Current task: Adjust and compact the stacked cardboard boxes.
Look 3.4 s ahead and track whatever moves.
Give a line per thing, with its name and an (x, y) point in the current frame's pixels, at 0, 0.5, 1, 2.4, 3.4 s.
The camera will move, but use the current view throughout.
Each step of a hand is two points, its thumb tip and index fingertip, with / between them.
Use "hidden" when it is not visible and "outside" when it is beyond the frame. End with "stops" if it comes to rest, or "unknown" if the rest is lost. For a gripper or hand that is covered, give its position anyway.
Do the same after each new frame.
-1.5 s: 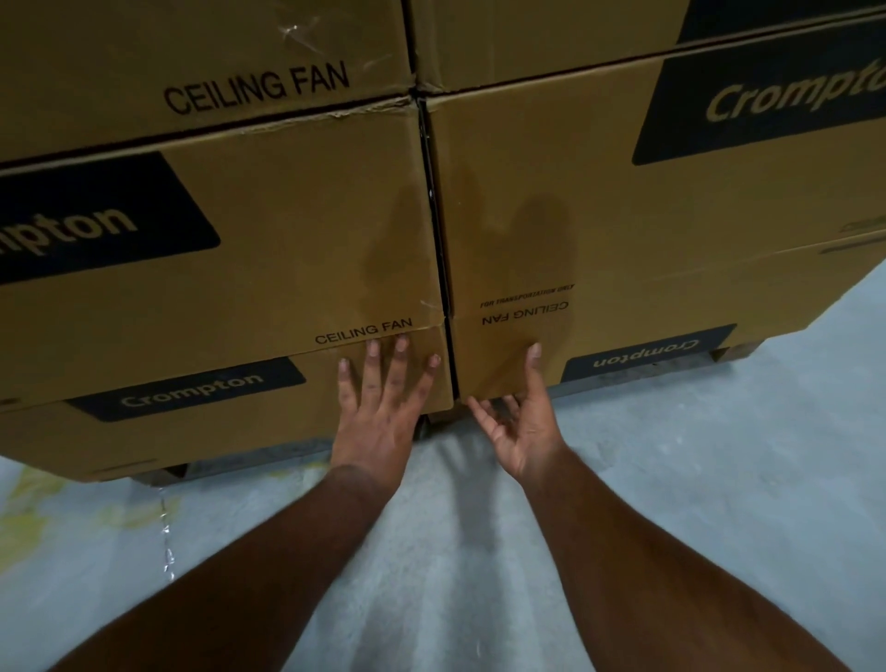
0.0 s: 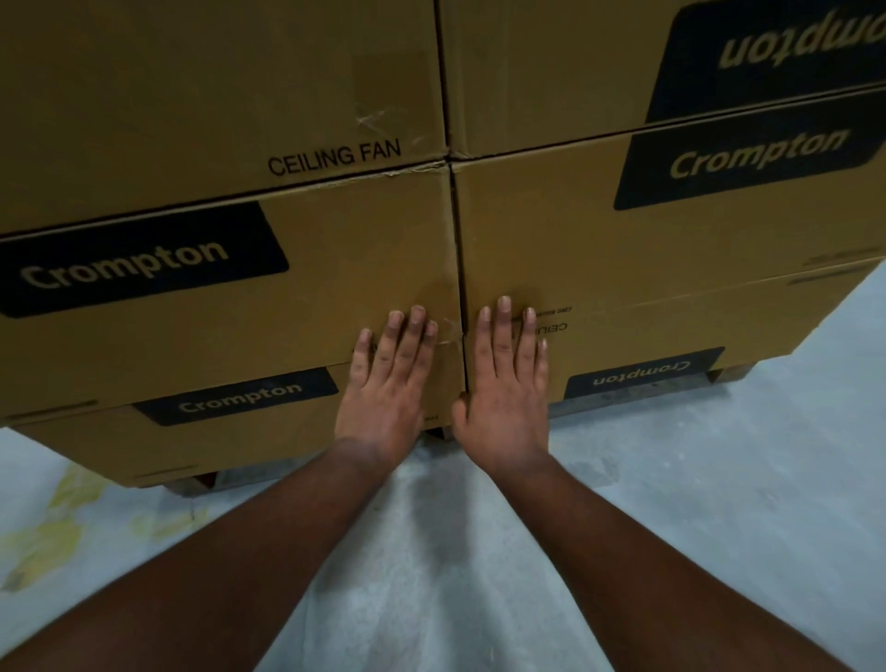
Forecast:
brown Crompton ceiling fan box: (242, 288) (253, 288) (233, 294) (155, 298) (155, 298)
brown Crompton ceiling fan box: (671, 215) (670, 212) (655, 219) (621, 216) (621, 216)
left hand: (410, 403)/(421, 319) (443, 410)/(413, 319) (408, 417)/(404, 331) (288, 367)/(143, 356) (420, 244)/(362, 129)
right hand: (465, 399)/(497, 311) (452, 397)/(491, 312) (444, 412)/(477, 320) (426, 401)/(486, 324) (435, 234)/(495, 124)

